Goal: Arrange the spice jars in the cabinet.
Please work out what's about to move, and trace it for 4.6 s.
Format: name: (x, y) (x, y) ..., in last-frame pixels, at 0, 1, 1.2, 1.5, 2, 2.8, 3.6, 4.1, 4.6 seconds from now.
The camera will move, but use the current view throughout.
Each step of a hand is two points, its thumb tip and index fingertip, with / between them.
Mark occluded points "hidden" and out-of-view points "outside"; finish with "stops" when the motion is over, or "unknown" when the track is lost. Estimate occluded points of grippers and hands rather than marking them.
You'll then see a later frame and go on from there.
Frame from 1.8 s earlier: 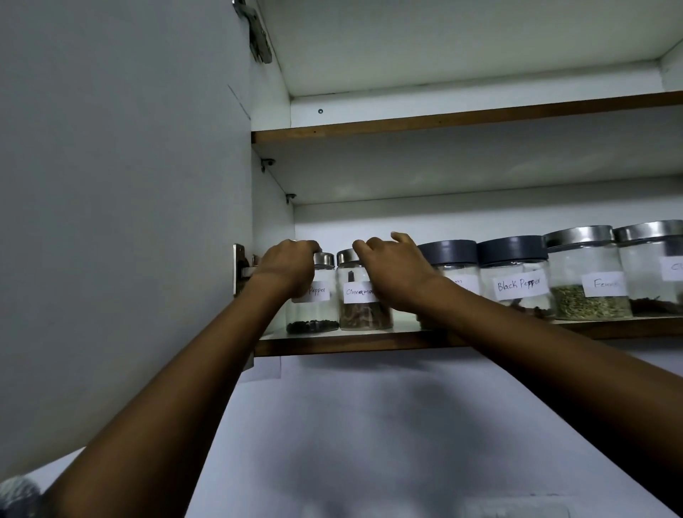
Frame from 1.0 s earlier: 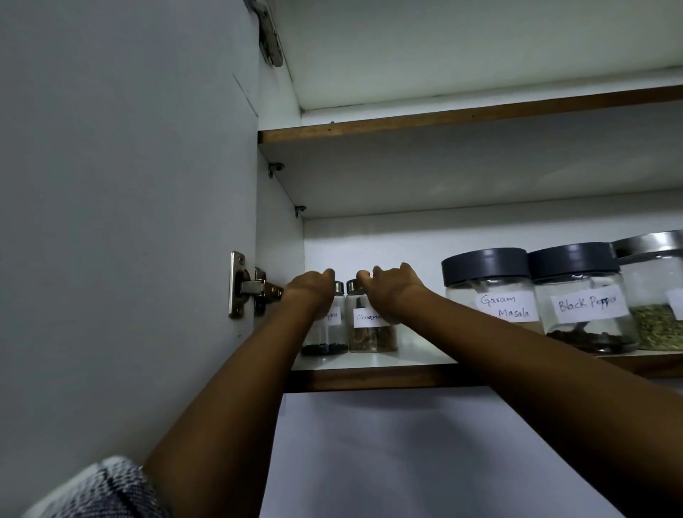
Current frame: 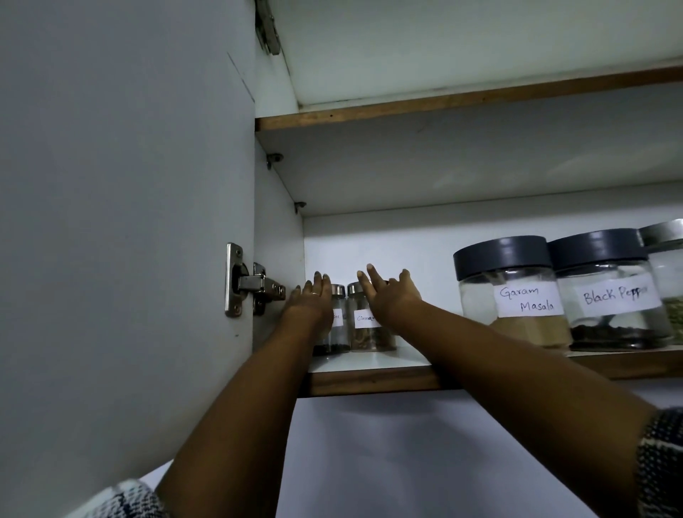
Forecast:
steel-lid black pepper jar: (333, 323) (328, 309) stops
small steel-lid cinnamon jar: (370, 318) (384, 318) stops
dark-lid garam masala jar: (512, 294) (512, 294) (512, 294) (520, 300) (510, 303) (456, 309) (423, 315) (425, 316) (464, 309)
dark-lid black pepper jar: (609, 289) (609, 289) (609, 289) (610, 290) (596, 296) (519, 304) (470, 312) (470, 313) (473, 318)
left hand: (318, 313)/(324, 271) (465, 161)/(463, 173) (537, 166)/(521, 179) (553, 228)/(544, 232) (507, 243)/(531, 250) (452, 266)/(465, 255) (412, 295)/(431, 276) (413, 297)/(427, 271) (472, 252)/(476, 244)
right hand: (387, 319)/(361, 272) (512, 136)/(493, 156) (600, 147)/(560, 173) (644, 232)/(584, 226) (666, 245)/(584, 238) (555, 275)/(511, 263) (485, 297)/(466, 287) (485, 301)/(469, 292) (505, 258)/(482, 259)

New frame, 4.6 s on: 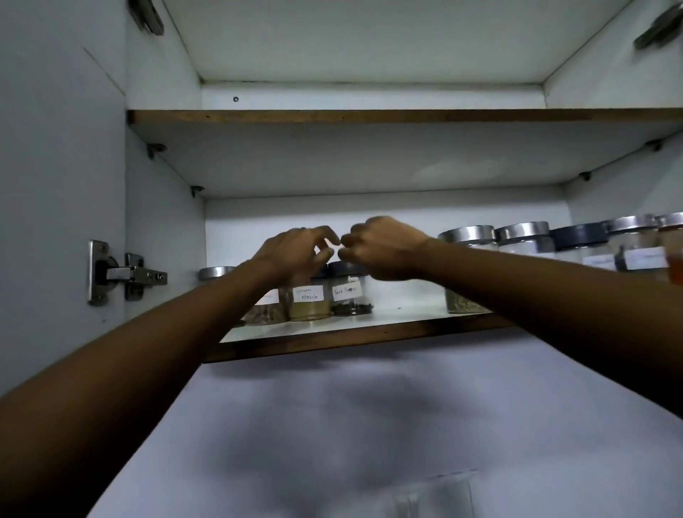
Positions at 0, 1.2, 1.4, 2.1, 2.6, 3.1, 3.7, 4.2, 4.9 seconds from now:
steel-lid fennel jar: (470, 267) (481, 271) (477, 272) (442, 277) (413, 281) (400, 284) (394, 284) (397, 278) (397, 278)
steel-lid cloves jar: (526, 244) (542, 267) (537, 267) (491, 273) (457, 277) (442, 281) (430, 282) (433, 277) (433, 277)
left hand: (332, 245)/(339, 238) (475, 222)/(474, 223) (474, 223)/(472, 221) (414, 241)/(427, 252) (392, 258)/(405, 248) (383, 268)/(396, 248) (379, 275)/(386, 247) (443, 233)/(435, 240) (581, 212)/(567, 205)
right hand: (354, 251)/(341, 250) (561, 225)/(526, 223) (560, 226)/(524, 226) (515, 238)/(488, 241) (475, 257)/(462, 257) (450, 265)/(445, 264) (438, 268)/(417, 257) (486, 217)/(480, 222) (678, 201)/(646, 190)

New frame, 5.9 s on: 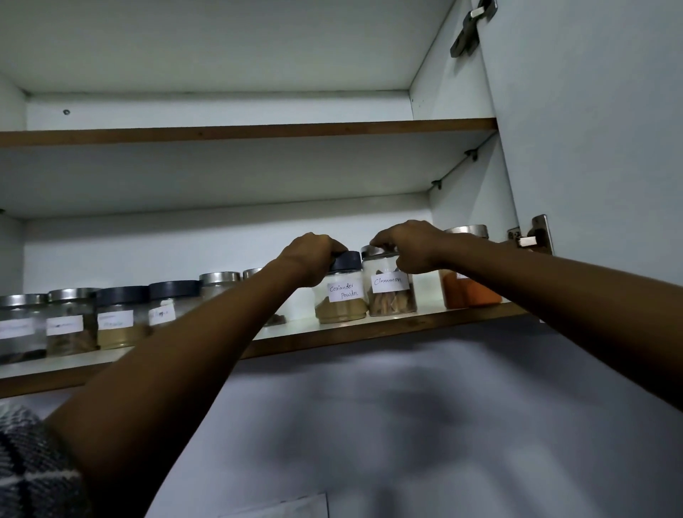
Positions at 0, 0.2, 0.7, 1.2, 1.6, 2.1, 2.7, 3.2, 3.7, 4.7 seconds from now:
dark-lid coriander powder jar: (339, 288) (331, 290) (316, 293) stops
steel-lid cinnamon stick jar: (388, 281) (377, 283) (355, 288) (348, 291) (349, 283) stops
red chilli powder jar: (468, 269) (468, 269) (468, 269) (468, 269) (468, 269) (468, 269) (444, 274) (413, 280) (401, 284) (394, 283)
left hand: (324, 254)/(344, 257) (317, 259)/(338, 258) (309, 268)/(323, 264) (304, 277)/(314, 264) (312, 261)/(317, 234) (434, 236)/(453, 212) (404, 254)/(431, 228) (385, 263)/(402, 245) (380, 274)/(390, 250) (400, 279)/(395, 256)
right hand: (400, 256)/(370, 243) (387, 262)/(361, 246) (360, 270)/(342, 259) (351, 276)/(339, 270) (358, 270)/(339, 263) (457, 224)/(458, 214) (458, 241)/(442, 236) (425, 263)/(413, 253) (406, 278)/(400, 255) (399, 282)/(400, 266)

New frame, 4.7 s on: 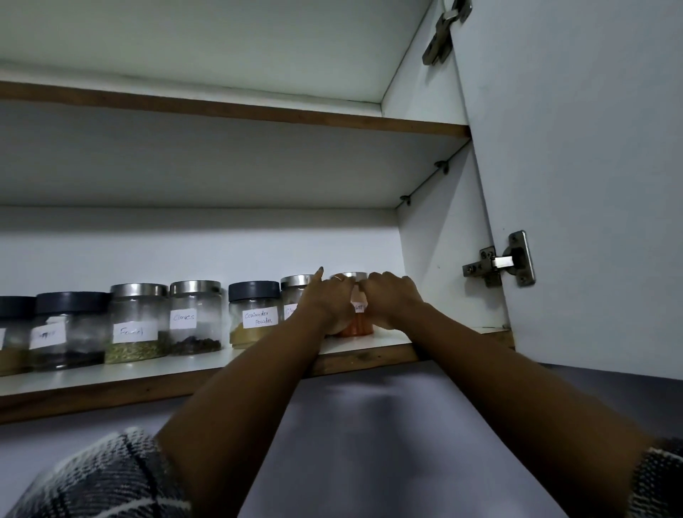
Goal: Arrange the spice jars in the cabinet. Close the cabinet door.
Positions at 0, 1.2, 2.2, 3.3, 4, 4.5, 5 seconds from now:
wooden cabinet door with sticker mark: (587, 182) (587, 182) outside (443, 109) (364, 146) (355, 161) (352, 169)

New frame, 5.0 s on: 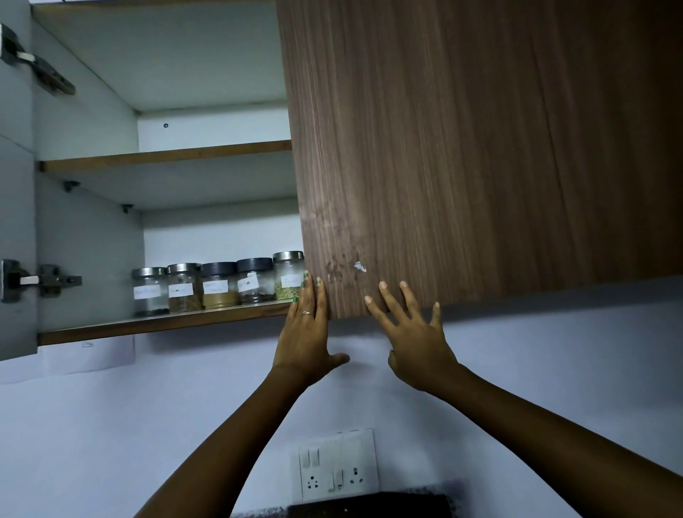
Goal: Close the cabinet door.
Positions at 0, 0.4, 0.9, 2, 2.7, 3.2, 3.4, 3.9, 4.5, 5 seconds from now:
wooden cabinet door with sticker mark: (422, 150) (420, 150) (393, 150) stops
plain wooden cabinet door: (16, 182) (16, 182) (16, 182) (16, 182) outside outside (69, 130) (169, 142) (168, 155) (164, 159)
left hand: (355, 351)/(315, 276) (353, 351)/(316, 278) (360, 362)/(356, 313) unknown
right hand: (393, 345)/(370, 291) (393, 355)/(371, 293) (384, 379)/(362, 336) unknown

